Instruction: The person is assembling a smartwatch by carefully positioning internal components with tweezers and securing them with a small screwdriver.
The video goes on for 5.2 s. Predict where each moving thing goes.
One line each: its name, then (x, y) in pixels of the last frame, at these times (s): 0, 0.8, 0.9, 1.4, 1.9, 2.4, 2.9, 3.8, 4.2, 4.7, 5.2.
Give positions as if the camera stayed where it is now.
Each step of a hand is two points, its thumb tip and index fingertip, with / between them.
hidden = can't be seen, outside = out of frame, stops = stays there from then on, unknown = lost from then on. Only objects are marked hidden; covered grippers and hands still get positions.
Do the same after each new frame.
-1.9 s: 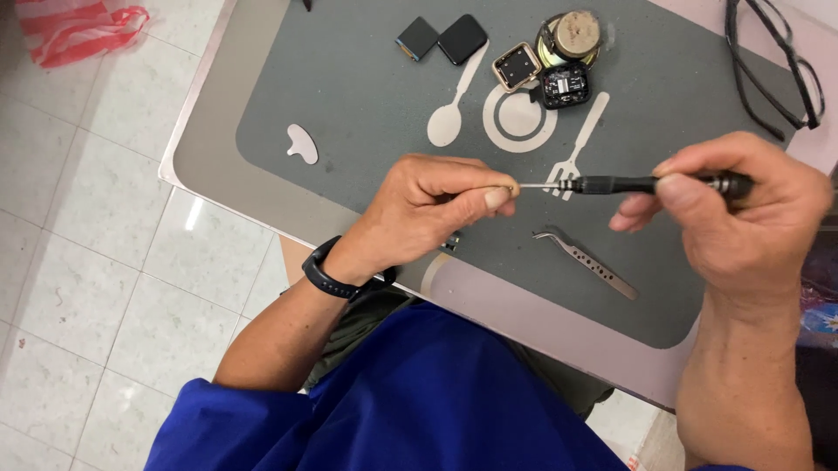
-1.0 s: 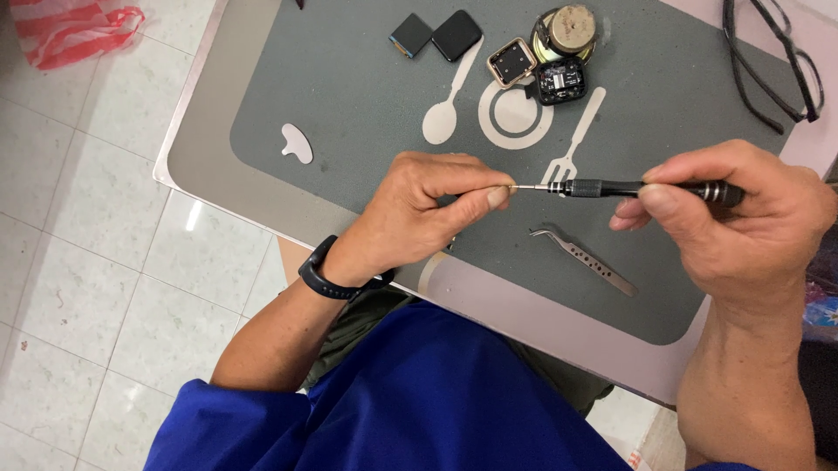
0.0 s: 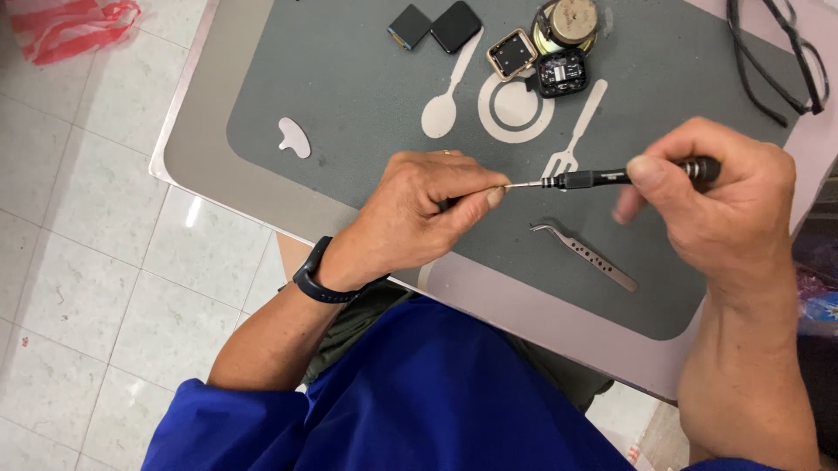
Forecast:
right hand: (631, 153)/(637, 183) (614, 170)/(624, 159) (620, 161)/(620, 173) (618, 156)/(624, 174) (627, 165)/(649, 127) (635, 145)/(642, 126) (645, 138)/(638, 128) (620, 170)/(652, 95) (616, 170)/(650, 98) (628, 151)/(635, 120) (635, 143)/(635, 121)

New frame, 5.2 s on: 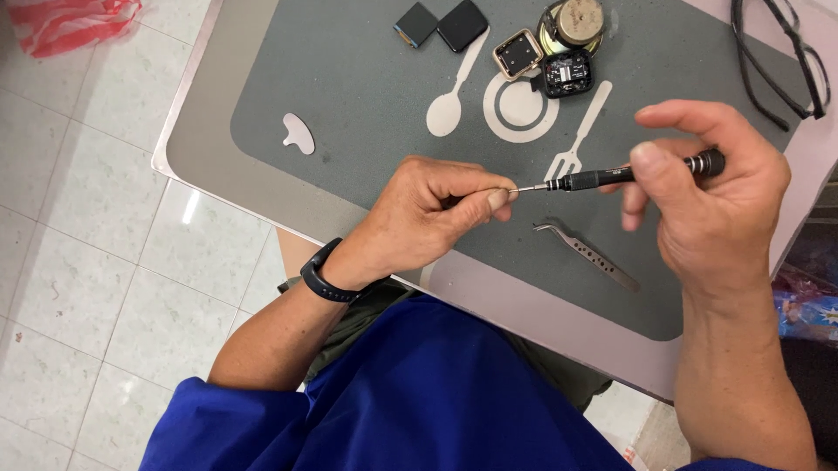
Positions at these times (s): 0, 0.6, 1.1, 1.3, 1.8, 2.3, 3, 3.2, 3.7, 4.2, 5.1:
black precision screwdriver: (622, 175) (627, 179) (625, 179) (621, 177) (620, 172) (632, 167) (603, 194) (565, 207) (535, 212) (561, 205) (574, 204)
black smartwatch housing with flex cables: (449, 236) (449, 236) (449, 236) (449, 236) (449, 236) (449, 236) (449, 236) (413, 214) (409, 220) (404, 207) (406, 205)
left hand: (503, 195)/(517, 203) (506, 202)/(516, 212) (503, 205)/(518, 206) (500, 201)/(517, 203) (497, 198)/(519, 200) (488, 171)/(502, 182) (429, 246)/(424, 172) (437, 245)/(434, 175) (432, 240)/(435, 195) (430, 241)/(439, 210) (426, 213)/(426, 213)
right hand: (639, 145)/(639, 122) (639, 151)/(653, 113) (628, 160)/(651, 112) (629, 160)/(645, 110) (622, 167)/(656, 97) (638, 161)/(675, 90) (608, 185)/(636, 126) (562, 199)/(595, 146) (531, 203)/(550, 158) (560, 198)/(588, 149) (574, 200)/(601, 146)

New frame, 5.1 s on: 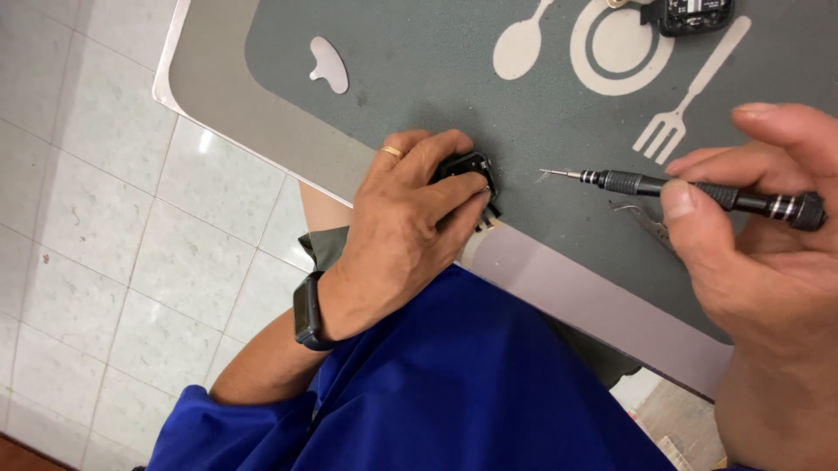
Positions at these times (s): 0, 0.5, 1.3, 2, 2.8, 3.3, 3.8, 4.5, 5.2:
black precision screwdriver: (683, 191) (656, 203) (590, 218) (599, 212) (604, 213) (600, 214) (602, 213) (614, 218) (601, 221)
left hand: (485, 185)/(485, 185) (477, 197)/(478, 174) (473, 209)/(477, 193) (463, 228)/(479, 187) (472, 235)/(476, 183) (473, 233)/(478, 181) (484, 206)/(479, 189) stops
right hand: (681, 185)/(747, 117) (646, 195)/(709, 134) (580, 199)/(597, 156) (592, 190)/(618, 149) (596, 189)/(626, 146) (592, 191)/(616, 149) (591, 193)/(615, 151) (603, 194)/(633, 153) (594, 199)/(613, 159)

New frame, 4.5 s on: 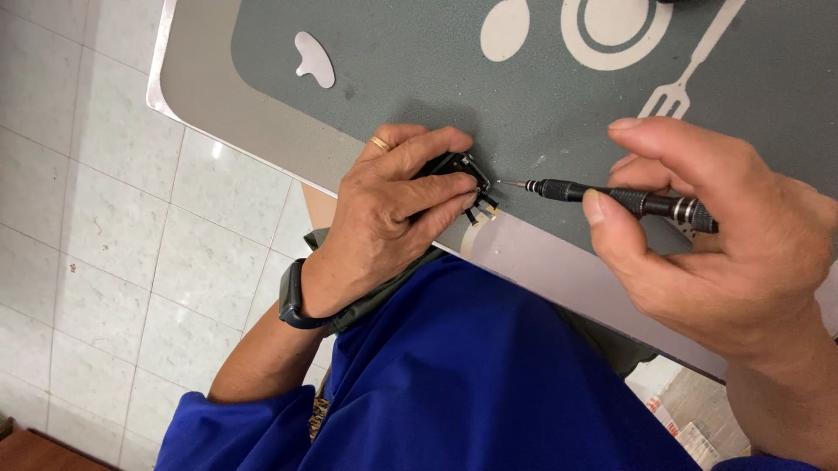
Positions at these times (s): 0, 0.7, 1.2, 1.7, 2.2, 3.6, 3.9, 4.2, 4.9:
black precision screwdriver: (611, 199) (599, 203) (601, 205) (602, 205) (618, 203) (642, 196) (653, 196) (652, 197) (667, 195)
left hand: (473, 196)/(475, 183) (474, 197)/(475, 184) (470, 200)/(475, 174) (467, 213)/(471, 199) (469, 205)/(470, 194) (422, 192)/(419, 174) (449, 190)/(451, 185) (436, 162)/(429, 196) (449, 176)/(451, 178)
right hand: (599, 175)/(628, 129) (591, 180)/(607, 137) (592, 181)/(611, 139) (594, 184)/(618, 135) (599, 177)/(638, 130) (626, 190)/(683, 122) (637, 187)/(691, 122) (636, 189)/(691, 124) (651, 184)/(708, 118)

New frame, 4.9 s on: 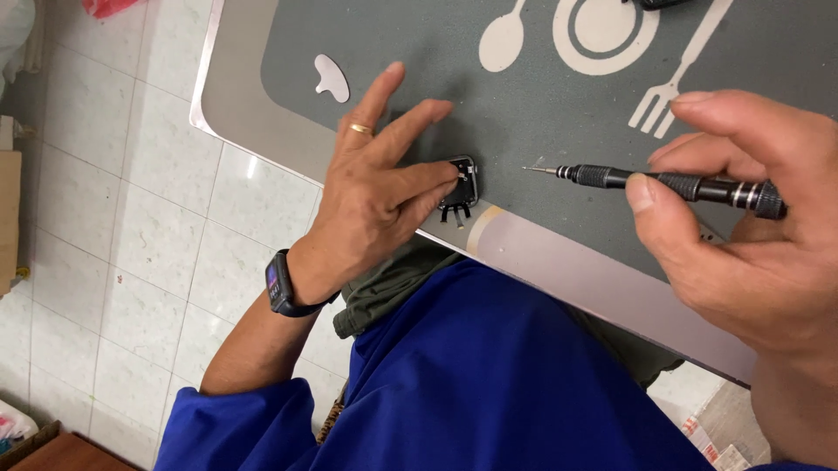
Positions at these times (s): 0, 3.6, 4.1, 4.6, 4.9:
black precision screwdriver: (657, 184) (743, 66) (734, 78) (726, 88) (641, 193)
curved metal tweezers: (708, 234) (436, 181) (438, 186) (434, 184) (436, 208)
left hand: (453, 175)/(456, 178) (423, 187)/(387, 198) (430, 188)/(401, 195) (405, 175)/(412, 177) (403, 196)/(428, 195)
right hand: (643, 176)/(690, 109) (783, 104)/(786, 144) unknown

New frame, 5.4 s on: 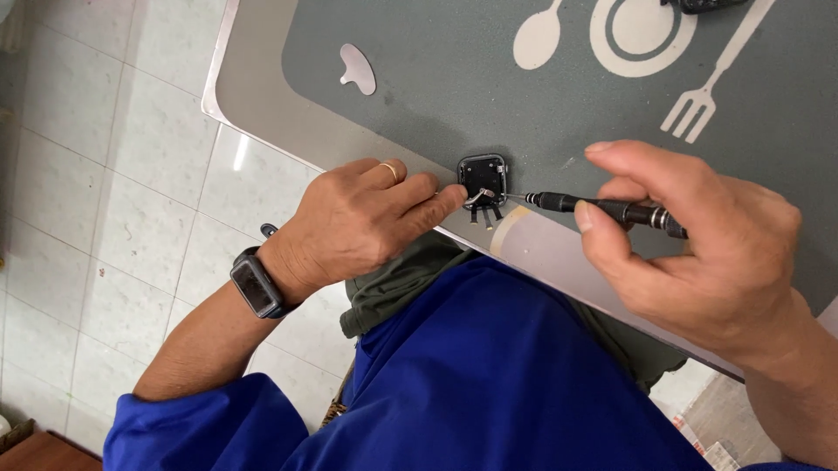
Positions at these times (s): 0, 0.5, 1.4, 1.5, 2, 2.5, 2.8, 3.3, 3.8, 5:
black precision screwdriver: (598, 208) (594, 211) (583, 215) (583, 213) (581, 200) (578, 194) (582, 188) (589, 187) (579, 180) (581, 171)
left hand: (434, 189)/(456, 186) (436, 191)/(464, 188) (441, 192)/(468, 186) (444, 194)/(467, 186) (445, 196)/(464, 178) (451, 196)/(468, 180) stops
right hand: (598, 188)/(606, 154) (589, 192)/(597, 159) (568, 188)/(572, 164) (553, 186)/(571, 158) (541, 187)/(567, 147) (581, 186)/(559, 126) (572, 186)/(573, 110) (580, 162)/(587, 119) (547, 180)/(568, 106) (566, 150)/(563, 102)

